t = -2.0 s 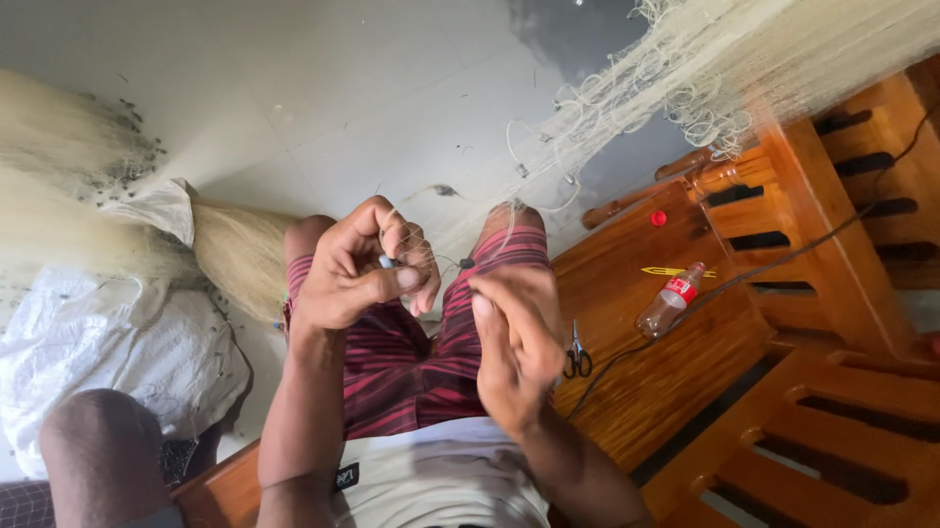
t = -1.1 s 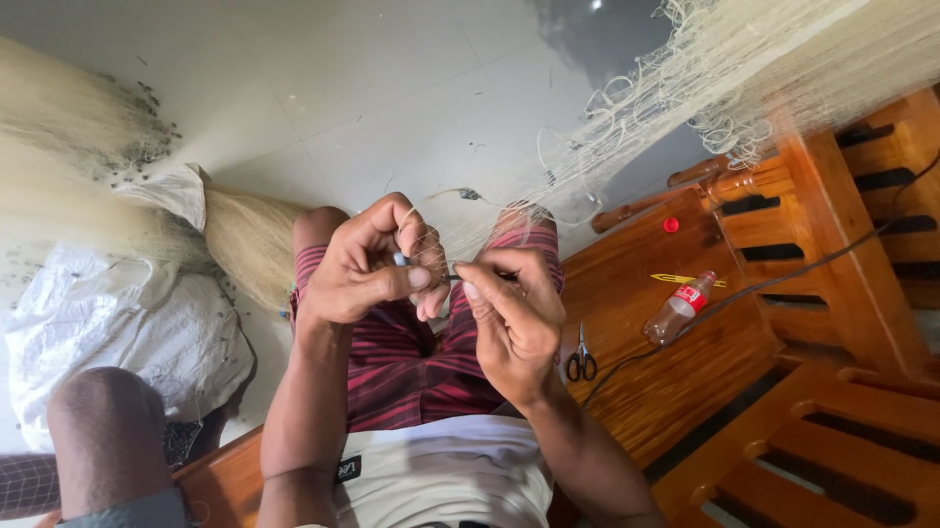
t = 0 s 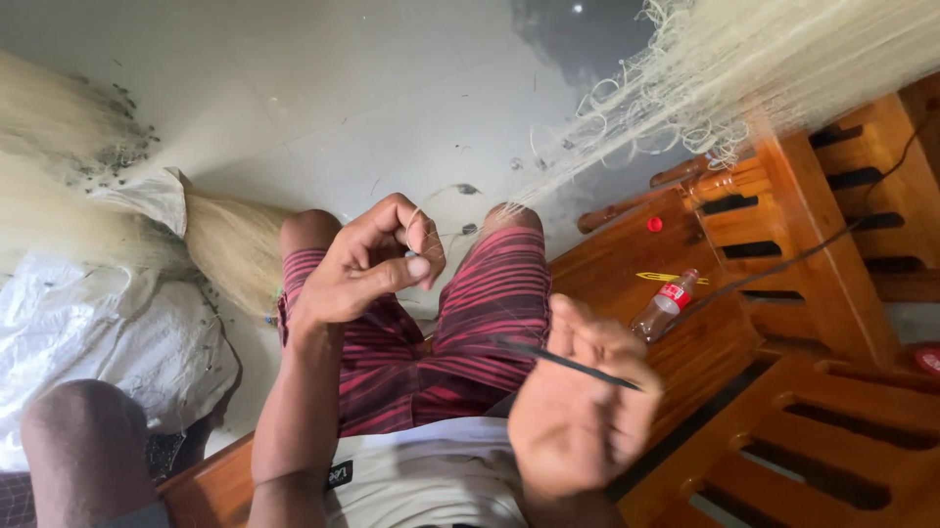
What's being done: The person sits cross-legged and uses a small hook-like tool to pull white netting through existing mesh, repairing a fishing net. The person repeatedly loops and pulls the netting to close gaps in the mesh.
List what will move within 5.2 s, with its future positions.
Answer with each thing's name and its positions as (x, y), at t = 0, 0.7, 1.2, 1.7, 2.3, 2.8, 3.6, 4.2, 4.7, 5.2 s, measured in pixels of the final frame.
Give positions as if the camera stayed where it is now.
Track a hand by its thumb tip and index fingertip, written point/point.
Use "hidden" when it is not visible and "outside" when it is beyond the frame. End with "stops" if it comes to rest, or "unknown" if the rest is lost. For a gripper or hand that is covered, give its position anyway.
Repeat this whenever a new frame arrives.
black netting needle: (576, 367) (501, 299) (503, 301) (526, 307) (547, 316) (522, 287) (496, 228) (461, 255) (442, 256) (451, 261)
white fishing net with sinkers: (698, 70) (689, 78) (682, 78) (679, 82) (687, 83) (689, 51) (700, 52) (692, 51) (699, 28) (707, 19)
left hand: (424, 268)/(415, 253) (420, 287)/(404, 252) (431, 304)/(409, 264) (434, 306)/(410, 271) (428, 305)/(404, 274) (419, 245)/(390, 240) (410, 251)/(376, 235) (419, 250)/(397, 187) (418, 247)/(395, 250) (428, 255)/(425, 260)
right hand: (587, 392)/(604, 360) (463, 301)/(456, 282) (472, 322)/(464, 310) (490, 331)/(483, 320) (515, 347)/(502, 335) (519, 292)/(495, 266) (506, 228)/(484, 223) (482, 257)/(469, 257) (475, 273)/(447, 245) (474, 243)/(450, 231)

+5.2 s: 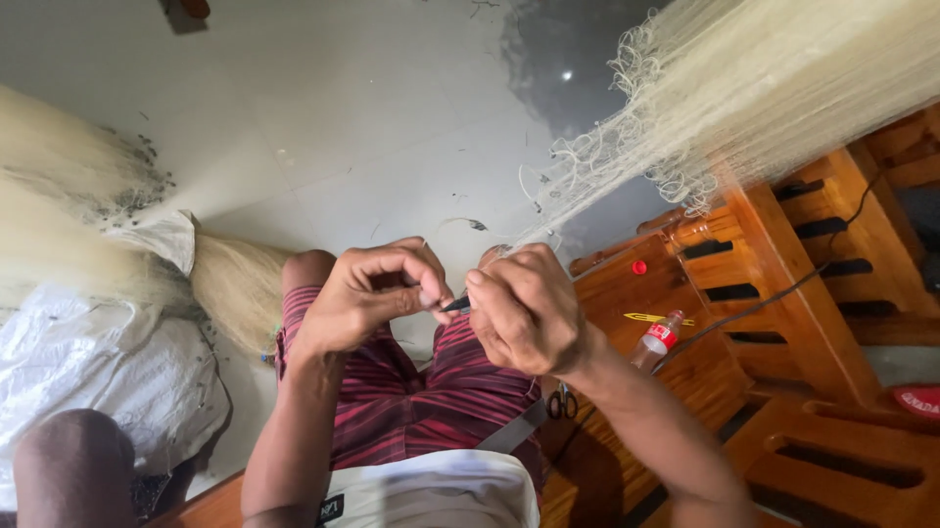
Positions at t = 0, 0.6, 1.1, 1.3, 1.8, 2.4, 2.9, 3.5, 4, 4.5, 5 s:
black netting needle: (458, 304) hidden hidden hidden (458, 295) (479, 356) (507, 326) (468, 352) (462, 370) hidden hidden
white fishing net with sinkers: (681, 109) (704, 102) (704, 111) (700, 107) (700, 108) (699, 111) (689, 112) (671, 131) (669, 143) (681, 150) (685, 147)
left hand: (436, 298)/(433, 302) (423, 293)/(426, 293) (425, 308)/(397, 288) (420, 289)/(400, 283) (425, 296)/(402, 291) (423, 296)/(404, 293) (426, 295)/(410, 296) (430, 315)/(411, 312) (432, 317)/(412, 321) (438, 329)/(421, 334) (439, 334)/(422, 337)
right hand: (479, 288)/(459, 277) (345, 447)/(345, 455) (288, 480)/(278, 480) (350, 476)/(359, 484) (456, 310)/(460, 289) (456, 372)/(465, 367) (484, 328)/(487, 311) (447, 337)/(445, 325) (444, 348)/(436, 339) (443, 360)/(432, 353) (440, 361)/(427, 357)

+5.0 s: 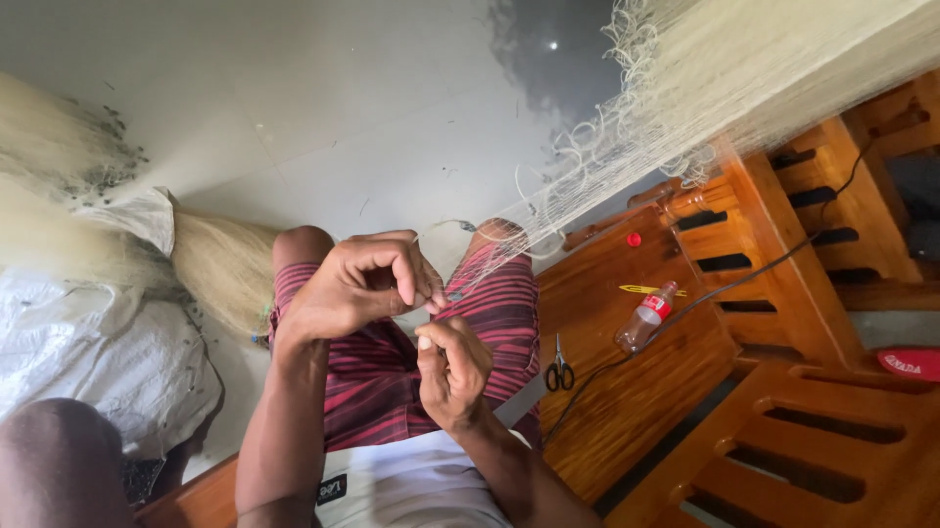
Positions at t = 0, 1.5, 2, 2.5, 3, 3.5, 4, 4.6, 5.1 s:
black netting needle: hidden (539, 327) (516, 340) (514, 314) (513, 285) (462, 285) (471, 290) (463, 272) (454, 282)
white fishing net with sinkers: (679, 103) (714, 90) (726, 81) (742, 89) (706, 84) (697, 91) (695, 96) (690, 91) (694, 88)
left hand: (425, 306)/(408, 309) (450, 248)/(461, 246) (432, 250)/(437, 243) (458, 295)/(439, 274) (427, 259)/(422, 247) (436, 270)/(432, 259) (437, 273)/(432, 260) (444, 257)/(434, 246) (428, 256)/(420, 249)
right hand: (428, 333)/(414, 330) (515, 320)/(506, 310) (489, 334)/(477, 324) (432, 353)/(433, 303) (489, 285)/(471, 265) (471, 289)/(468, 281) (490, 292)/(485, 289) (446, 305)/(436, 295) (503, 305)/(495, 291)

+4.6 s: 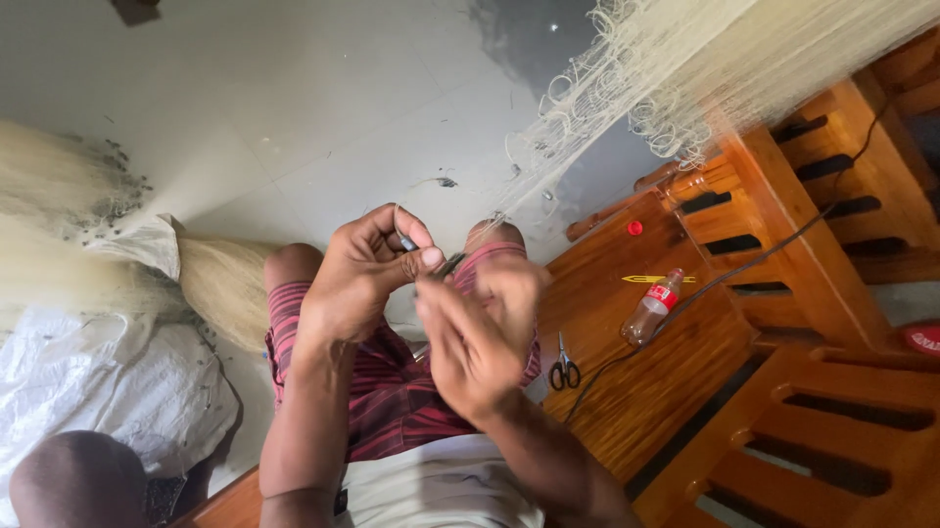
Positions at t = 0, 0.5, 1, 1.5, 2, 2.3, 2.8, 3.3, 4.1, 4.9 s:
black netting needle: (448, 267) (442, 278) (436, 288) (441, 294) (538, 320) (615, 341) hidden hidden hidden (537, 316)
white fishing net with sinkers: (670, 62) (671, 58) (669, 64) (670, 64) (666, 60) (663, 57) (676, 66) (672, 69) (666, 80) (657, 85)
left hand: (436, 254)/(425, 244) (418, 254)/(411, 248) (412, 272)/(405, 262) (415, 275)/(410, 263) (430, 263)/(419, 251) (416, 253)/(404, 242) (421, 293)/(404, 268) (421, 295)/(404, 271) (426, 295)/(412, 276) (417, 286)/(409, 258)
right hand: (434, 301)/(423, 292) (493, 297)/(485, 283) (440, 292)/(433, 277) (449, 297)/(439, 280) (425, 284)/(429, 269) (614, 356)/(628, 327) (462, 283)/(458, 278) (473, 310)/(464, 307) (450, 349)/(438, 343) (505, 303)/(495, 299)

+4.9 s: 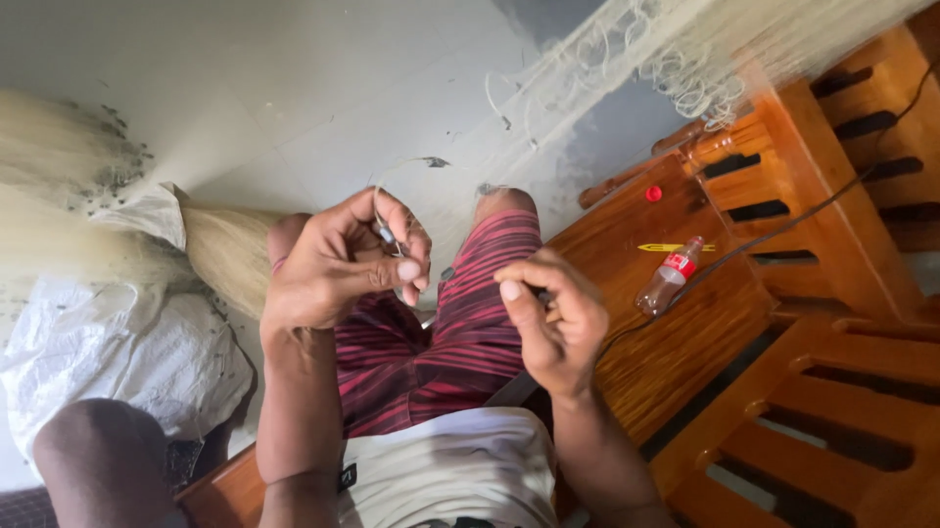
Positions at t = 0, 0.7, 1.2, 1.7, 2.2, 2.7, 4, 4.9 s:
black netting needle: (540, 295) (439, 255) (437, 271) (436, 268) (602, 270) (435, 236) (550, 235) (505, 226)
white fishing net with sinkers: (681, 29) (670, 37) (664, 33) (666, 27) (670, 26) (673, 14) (656, 7) (653, 14)
left hand: (413, 263)/(405, 234) (406, 255)/(388, 210) (402, 256)/(391, 211) (411, 250)/(396, 221) (387, 250)/(356, 201) (376, 222)/(354, 202) (368, 221)/(354, 195) (381, 224)/(362, 184)
right hand: (507, 282)/(496, 277) (459, 261)/(433, 240) (458, 269)/(431, 252) (443, 295)/(437, 298) (583, 290)/(603, 256) (461, 218)/(430, 224) (527, 248)/(520, 229) (457, 217)/(451, 228)

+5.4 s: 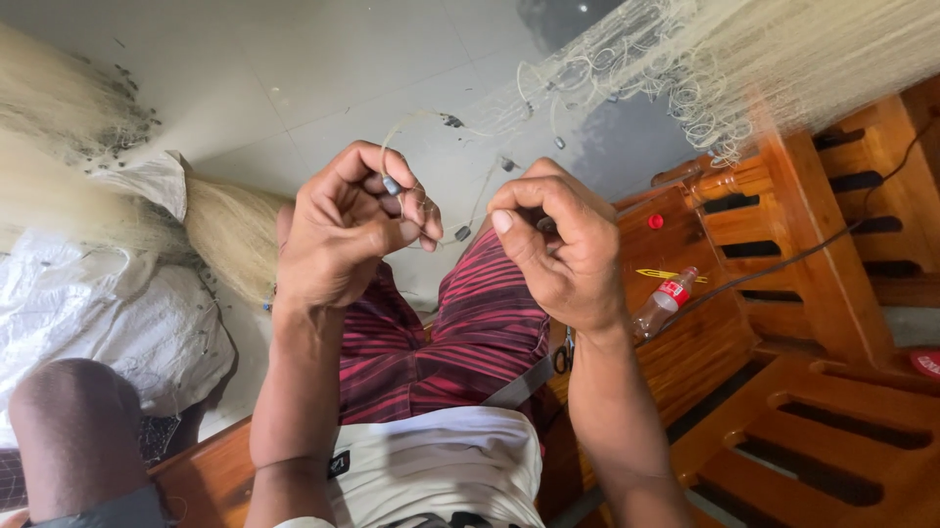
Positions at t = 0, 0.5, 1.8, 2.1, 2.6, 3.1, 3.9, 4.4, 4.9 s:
black netting needle: (545, 224) (555, 215) (574, 241) (578, 255) (583, 246) (584, 269) (533, 261) (502, 256) (477, 271)
white fishing net with sinkers: (702, 47) (691, 54) (704, 74) (703, 70) (710, 61) (713, 65) (749, 73) (736, 63) (727, 69)
left hand: (414, 221)/(402, 178) (416, 237)/(400, 194) (441, 264)/(458, 217) (435, 265)/(443, 212) (450, 256)/(415, 208) (450, 264)/(434, 226) (452, 268)/(436, 232) (439, 252)/(419, 221) (441, 259)/(426, 227)
right hand: (498, 205)/(487, 212) (506, 191)/(499, 197) (541, 233)/(531, 237) (537, 243)/(529, 245) (543, 235)/(533, 240) (543, 258)/(532, 256) (420, 305)/(439, 271) (500, 275)/(506, 243) (474, 272)/(487, 248)

